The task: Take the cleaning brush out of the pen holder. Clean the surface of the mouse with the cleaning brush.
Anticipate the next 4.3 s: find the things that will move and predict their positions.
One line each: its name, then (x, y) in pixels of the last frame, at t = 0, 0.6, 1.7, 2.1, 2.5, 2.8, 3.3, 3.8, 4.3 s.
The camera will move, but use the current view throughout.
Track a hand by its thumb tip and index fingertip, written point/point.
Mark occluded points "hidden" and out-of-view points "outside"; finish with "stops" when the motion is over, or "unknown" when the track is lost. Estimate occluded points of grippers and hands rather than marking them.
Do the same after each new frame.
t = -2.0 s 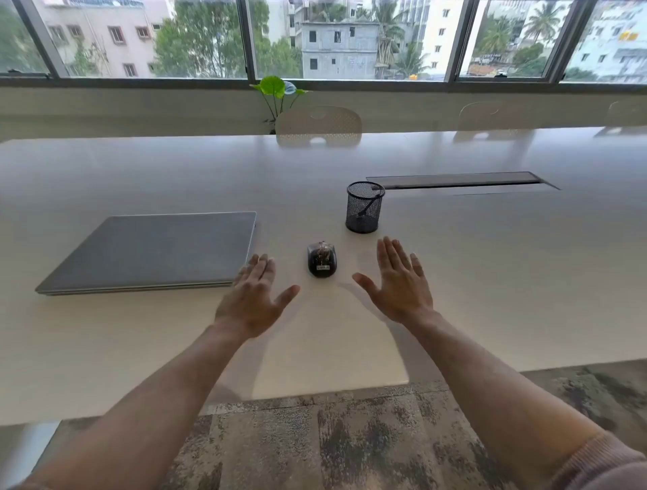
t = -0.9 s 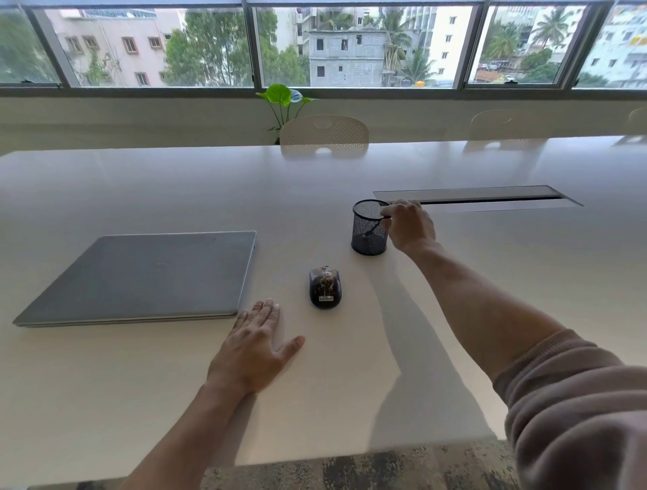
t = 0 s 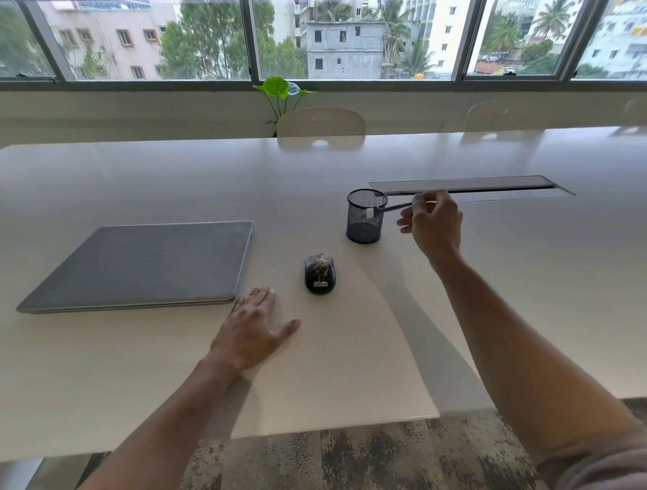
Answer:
blue cleaning brush: (398, 207) (408, 249) (415, 262) (413, 275) (414, 311) (406, 371) outside outside outside
black computer mouse: (319, 274) (321, 269) (321, 269) (317, 285) (314, 324) (296, 390) outside outside outside
left hand: (297, 316)/(270, 283) (341, 270)/(295, 265) (338, 275)/(303, 269) (337, 294)/(299, 285) (338, 340)/(293, 322) (326, 415)/(275, 386) outside outside outside
right hand: (420, 195)/(416, 202) (429, 244)/(422, 249) (431, 256)/(424, 260) (431, 269)/(424, 273) (436, 301)/(431, 305) (432, 356)/(425, 360) (407, 467)/(410, 467) (382, 487)/(372, 488) outside

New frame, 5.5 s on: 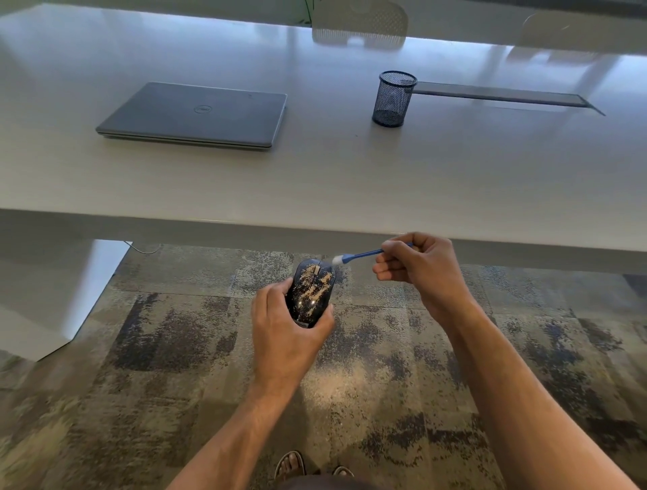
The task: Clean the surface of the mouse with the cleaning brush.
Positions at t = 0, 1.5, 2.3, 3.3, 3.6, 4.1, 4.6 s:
blue cleaning brush: (371, 253) (370, 261) (370, 272) (369, 263) (360, 264) stops
black computer mouse: (310, 293) (310, 286) (308, 283) (310, 279) stops
left hand: (332, 307)/(289, 278) (332, 298)/(291, 274) (332, 295)/(291, 273) (331, 291)/(293, 269) stops
right hand: (385, 244)/(382, 249) (386, 255)/(382, 257) (385, 266)/(381, 268) (384, 257)/(381, 261) (374, 259)/(372, 262) stops

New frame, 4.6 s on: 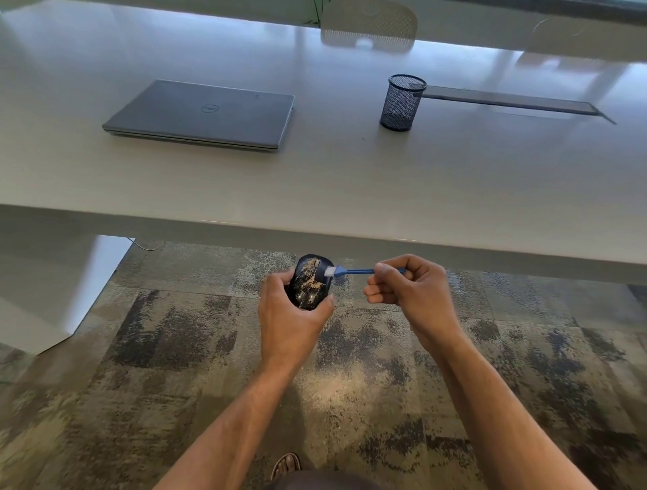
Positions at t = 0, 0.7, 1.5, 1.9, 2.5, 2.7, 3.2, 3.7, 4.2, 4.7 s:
blue cleaning brush: (364, 271) (356, 273) (355, 279) (357, 280) (367, 257) (359, 264) (358, 253) (369, 259) (366, 276) (369, 277)
black computer mouse: (310, 282) (308, 284) (309, 295) (316, 299) (318, 299) stops
left hand: (335, 295)/(296, 272) (332, 301)/(306, 274) (293, 295)/(305, 288) (306, 303)/(308, 289) (311, 303)/(310, 288) (314, 305)/(313, 288) stops
right hand: (379, 267)/(375, 269) (371, 270)/(368, 272) (369, 277)/(366, 279) (372, 278)/(368, 280) (383, 253)/(377, 256) (374, 258)/(369, 261) (371, 248)/(368, 251) (384, 253)/(380, 255) (377, 269)/(374, 271) (383, 271)/(379, 273)

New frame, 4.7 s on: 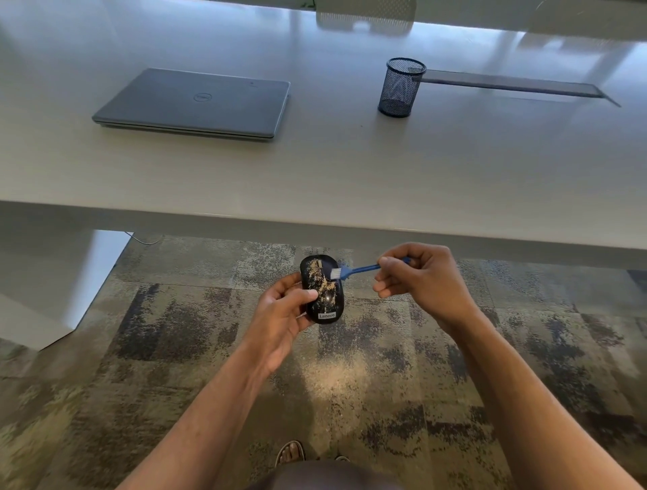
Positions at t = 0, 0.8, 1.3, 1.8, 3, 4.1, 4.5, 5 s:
blue cleaning brush: (369, 268) (366, 264) (368, 273) (375, 276) (385, 290) (370, 279) (371, 287) (370, 301)
left hand: (315, 298)/(309, 277) (322, 309)/(315, 268) (323, 310)/(313, 269) (319, 306)/(313, 267) (312, 296)/(309, 259) (315, 289)/(312, 256) stops
right hand: (383, 261)/(378, 263) (381, 257)/(376, 259) (386, 269)/(379, 269) (393, 275)/(386, 273) (403, 283)/(397, 284) (390, 276)/(383, 276) (389, 285)/(384, 284) (392, 301)/(384, 297)

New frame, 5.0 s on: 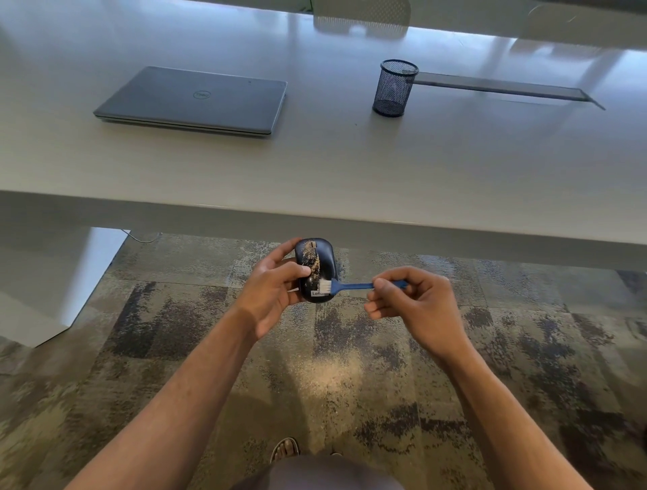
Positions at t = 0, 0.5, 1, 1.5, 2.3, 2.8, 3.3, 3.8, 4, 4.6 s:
blue cleaning brush: (361, 286) (368, 291) (372, 281) (372, 271) (367, 240) (368, 240) (360, 257) (363, 226) (355, 228) (366, 240)
black computer mouse: (315, 270) (315, 270) (315, 272) (314, 279) (323, 290) (319, 290) (316, 286) (327, 288) stops
left hand: (308, 274)/(306, 244) (307, 275)/(304, 245) (308, 277)/(307, 246) (308, 286)/(305, 250) (313, 297)/(317, 259) (309, 298)/(312, 259) (307, 291)/(308, 255) (317, 294)/(321, 257) stops
right hand: (382, 285)/(375, 282) (385, 293)/(380, 288) (387, 280)/(383, 276) (390, 264)/(384, 263) (381, 234)/(380, 236) (381, 235)/(381, 237) (370, 248)/(371, 248) (373, 217)/(374, 218) (366, 221)/(367, 222) (374, 232)/(375, 235)

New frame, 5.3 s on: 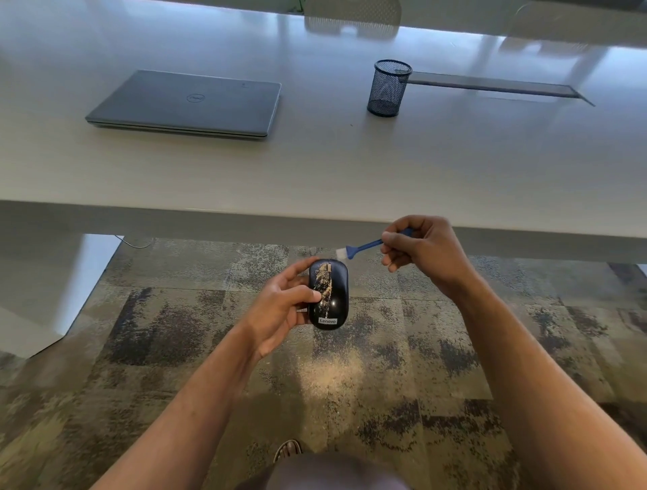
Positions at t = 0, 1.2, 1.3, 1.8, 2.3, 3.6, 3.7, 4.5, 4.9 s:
blue cleaning brush: (372, 245) (377, 309) (382, 301) (367, 238) (330, 245) (322, 247) (323, 248) (316, 246) (293, 249)
left hand: (319, 300)/(321, 262) (314, 296)/(312, 260) (314, 296)/(312, 260) (319, 303)/(317, 261) (319, 306)/(305, 246) (323, 292)/(314, 244) (324, 292)/(315, 245) (307, 280)/(307, 245) (286, 273)/(283, 245)
right hand: (385, 238)/(384, 241) (389, 301)/(388, 303) (395, 293)/(394, 295) (381, 234)/(378, 235) (343, 238)/(341, 240) (340, 290)/(337, 258) (340, 292)/(339, 253) (334, 299)/(332, 256) (335, 302)/(332, 259)

